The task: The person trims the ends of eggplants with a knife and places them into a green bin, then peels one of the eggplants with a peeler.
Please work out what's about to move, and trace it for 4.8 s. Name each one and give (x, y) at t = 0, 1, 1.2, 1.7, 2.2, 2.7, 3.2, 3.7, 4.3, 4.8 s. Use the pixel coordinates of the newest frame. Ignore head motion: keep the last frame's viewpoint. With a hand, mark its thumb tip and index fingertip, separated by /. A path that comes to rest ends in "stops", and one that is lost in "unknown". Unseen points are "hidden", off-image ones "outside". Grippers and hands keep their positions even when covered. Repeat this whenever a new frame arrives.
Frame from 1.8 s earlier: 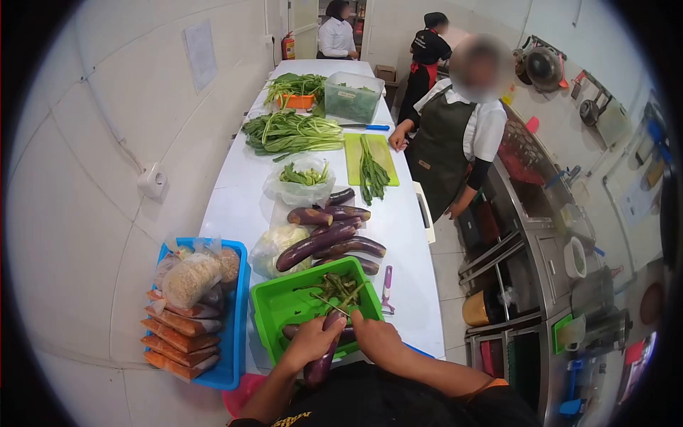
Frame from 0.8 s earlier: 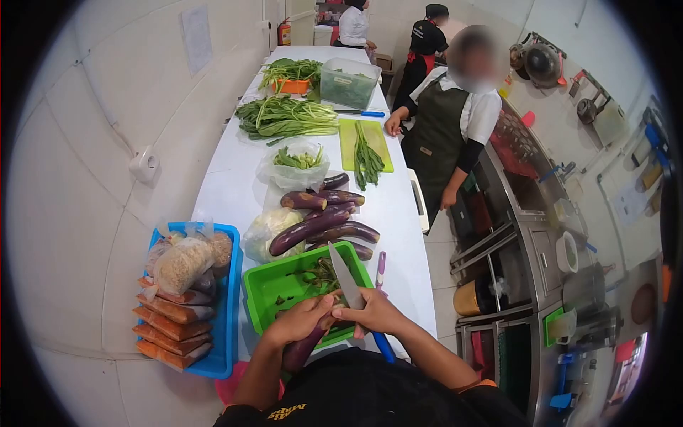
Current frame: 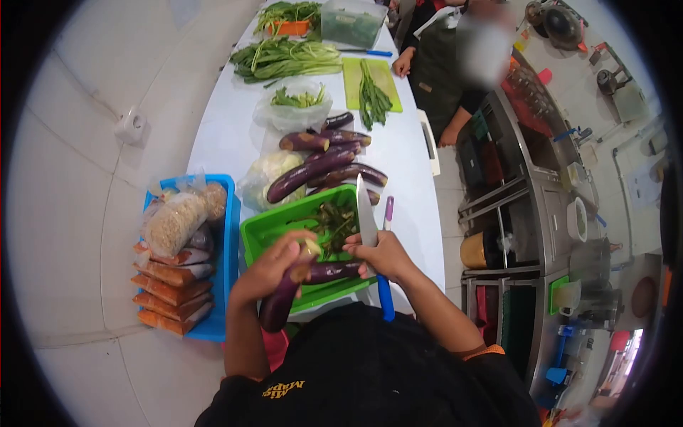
blue-handled kitchen knife: (372, 243) (391, 235) (395, 230) (411, 245) (382, 254) (406, 263) (368, 251) stops
trimmed purple eggplant: (284, 290) (298, 143) stops
large eggplant with a brown blemish: (331, 271) (331, 271) (331, 271) (323, 274) (294, 235) (284, 232) (275, 230) (272, 231) (286, 232) (290, 231)
pink-purple vegetable peeler: (388, 215) (388, 215) (388, 215) (388, 215) (388, 215) (388, 215) (388, 215) (404, 189) (324, 182) (295, 192)
left hand: (295, 242)/(314, 240) (329, 256)/(327, 228) (327, 270)/(316, 232) (312, 292)/(304, 275) (295, 263)/(314, 241) (275, 237)/(292, 219) (271, 242)/(282, 217) (254, 224)/(284, 216) (267, 223)/(291, 215) (274, 223)/(287, 213)
right hand: (349, 245)/(351, 246) (410, 249)/(405, 239) (415, 245)/(410, 234) (414, 259)/(413, 243) (387, 220)/(373, 206) (410, 256)/(416, 258) (390, 216)/(387, 215) (422, 196)/(418, 185) (333, 189)/(331, 180) (306, 206)/(302, 191)

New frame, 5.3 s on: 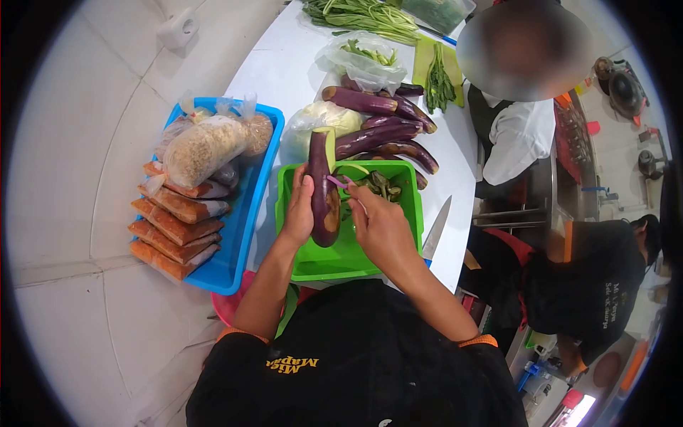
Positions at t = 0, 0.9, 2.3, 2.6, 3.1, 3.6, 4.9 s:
large eggplant with a brown blemish: (323, 187) (314, 181) (339, 211) (335, 216) (338, 211) (336, 209) (317, 193)
pink-purple vegetable peeler: (347, 186) (372, 240) (400, 195) (383, 216) (394, 191) (375, 171) (362, 251)
left hand: (303, 174)/(314, 164) (288, 168)/(319, 166) (328, 187)/(349, 181) (328, 189)/(355, 183) (331, 187)/(347, 180) (333, 187)/(343, 183) (291, 167)/(316, 170)
right hand: (352, 203)/(352, 189) (380, 245)/(369, 238) (405, 198)/(386, 189) (388, 214)/(368, 208) (399, 205)/(387, 187) (380, 184)/(380, 168) (370, 261)/(367, 250)

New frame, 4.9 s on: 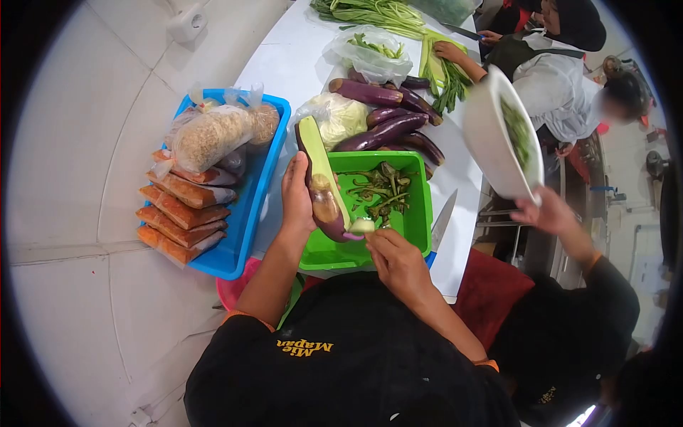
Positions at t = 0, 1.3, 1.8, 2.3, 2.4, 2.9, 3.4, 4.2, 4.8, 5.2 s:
large eggplant with a brown blemish: (321, 179) (333, 198) (334, 194) (311, 167) (313, 171) (309, 167) (323, 188) (326, 192) (320, 186) (294, 162)
pink-purple vegetable peeler: (363, 236) (399, 153) (369, 159) (335, 236) (340, 238) (343, 243) (382, 213) (352, 186) (347, 238) (348, 261)
left hand: (296, 153)/(320, 158) (327, 165)/(348, 189) (330, 158)/(348, 173) (289, 138)/(313, 152) (291, 143)/(313, 155) (286, 143)/(311, 151) (312, 148)/(343, 162) (326, 160)/(345, 163) (307, 153)/(331, 159) (265, 137)/(289, 138)
right hand: (372, 247)/(368, 236) (401, 170)/(408, 146) (380, 175)/(379, 160) (348, 248)/(346, 235) (353, 252)/(351, 239) (359, 252)/(356, 240) (389, 220)/(379, 215) (361, 203)/(358, 187) (360, 248)/(358, 237) (363, 262)/(360, 256)

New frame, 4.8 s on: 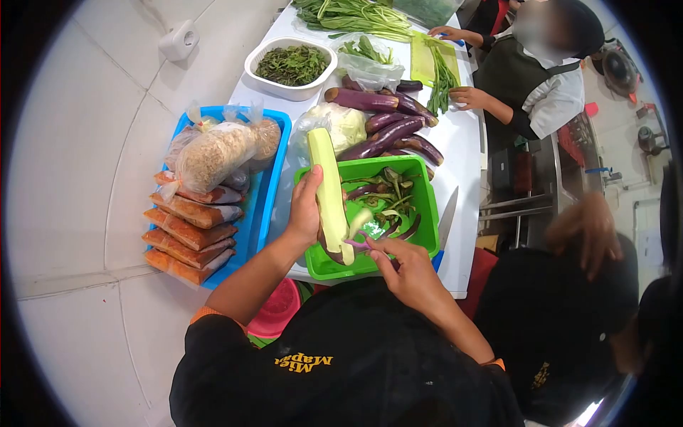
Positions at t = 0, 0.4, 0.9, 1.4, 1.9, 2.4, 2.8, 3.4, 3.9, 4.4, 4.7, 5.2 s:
large eggplant with a brown blemish: (330, 196) (301, 175) (339, 207) (341, 217) (306, 179) (331, 209) (330, 215) (311, 190) (337, 189) (347, 201) (344, 200) (306, 173)
pink-purple vegetable peeler: (362, 246) (363, 268) (398, 202) (386, 171) (352, 264) (390, 169) (371, 168) (384, 231) (372, 216) (388, 148) (377, 163) (353, 257)
left hand: (315, 166)/(337, 170) (270, 152)/(293, 151) (339, 177)/(358, 181) (346, 190)/(362, 183) (281, 151)/(303, 154) (330, 172)/(352, 175) (325, 173)/(349, 178) (279, 153)/(309, 147) (328, 172)/(354, 172) (338, 181)/(363, 198) (334, 177)/(357, 191) (279, 158)/(313, 159)
right hand: (375, 254)/(372, 244) (378, 267)/(374, 262) (401, 219)/(401, 204) (396, 187)/(396, 173) (367, 264)/(364, 258) (400, 185)/(400, 166) (382, 182)/(381, 169) (392, 235)/(383, 242) (353, 233)/(370, 214) (399, 167)/(401, 152) (389, 180)/(387, 168) (364, 263)/(365, 259)

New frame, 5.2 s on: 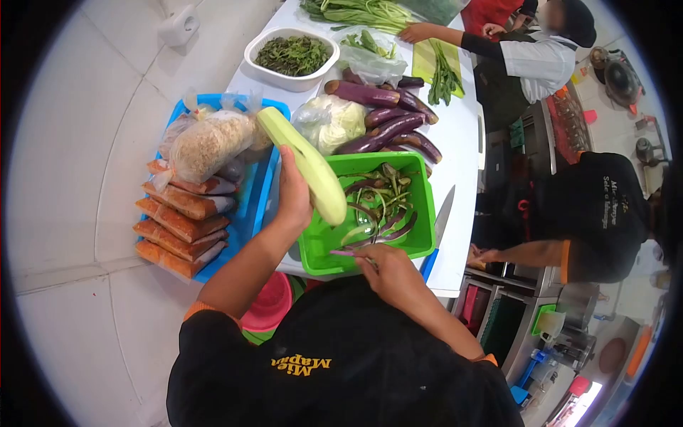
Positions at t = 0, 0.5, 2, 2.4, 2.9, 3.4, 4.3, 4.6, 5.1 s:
large eggplant with a brown blemish: (304, 165) (349, 196) (326, 190) (314, 192) (320, 189) (325, 187) (317, 192) (327, 184) (324, 185)
pink-purple vegetable peeler: (350, 253) (401, 153) (432, 210) (469, 272) (447, 271) (445, 266) (444, 263) (444, 262) (443, 257)
left hand: (277, 149)/(312, 152) (342, 175)/(362, 190) (316, 167)/(331, 174) (307, 164)/(309, 170) (313, 165)/(327, 174) (319, 161)/(334, 173) (308, 169)/(321, 177) (316, 161)/(333, 176) (315, 163)/(329, 175)
right hand: (361, 259)/(362, 255) (409, 174)/(411, 155) (434, 221)/(433, 216) (464, 271)/(465, 272) (440, 271)/(444, 282) (427, 268)/(443, 277) (424, 268)/(443, 272) (426, 270)/(443, 273) (426, 273)/(441, 268)

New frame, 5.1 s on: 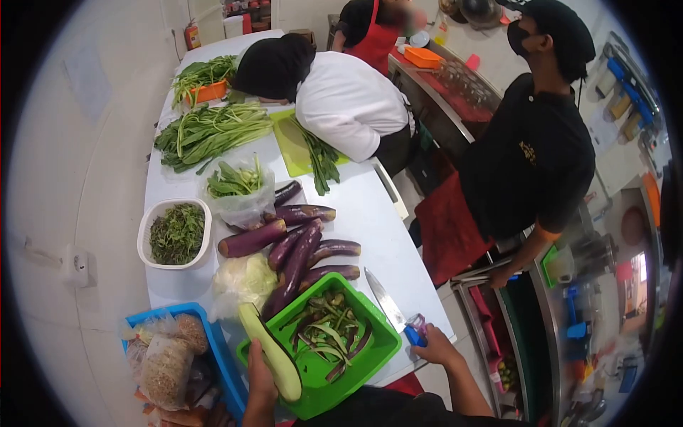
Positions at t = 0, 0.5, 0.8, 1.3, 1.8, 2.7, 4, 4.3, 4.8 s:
pink-purple vegetable peeler: (418, 325) (415, 322) (414, 321) (413, 320) (413, 318) (563, 206) (605, 270) (570, 302) (435, 334)
left hand: (251, 340)/(270, 339) (255, 341)/(268, 335) (252, 339)/(265, 334) (276, 344)/(266, 333) (291, 354)/(274, 335) (284, 352)/(267, 336) (279, 351)/(261, 335) (269, 345)/(263, 338) (261, 344)/(261, 336)
right hand: (412, 349)/(424, 333) (413, 350)/(423, 330) (407, 348)/(420, 328) (403, 345)/(420, 328) (402, 343)/(418, 327) (567, 204)/(579, 183) (602, 268)/(617, 257) (567, 295)/(568, 284) (432, 342)/(430, 334)

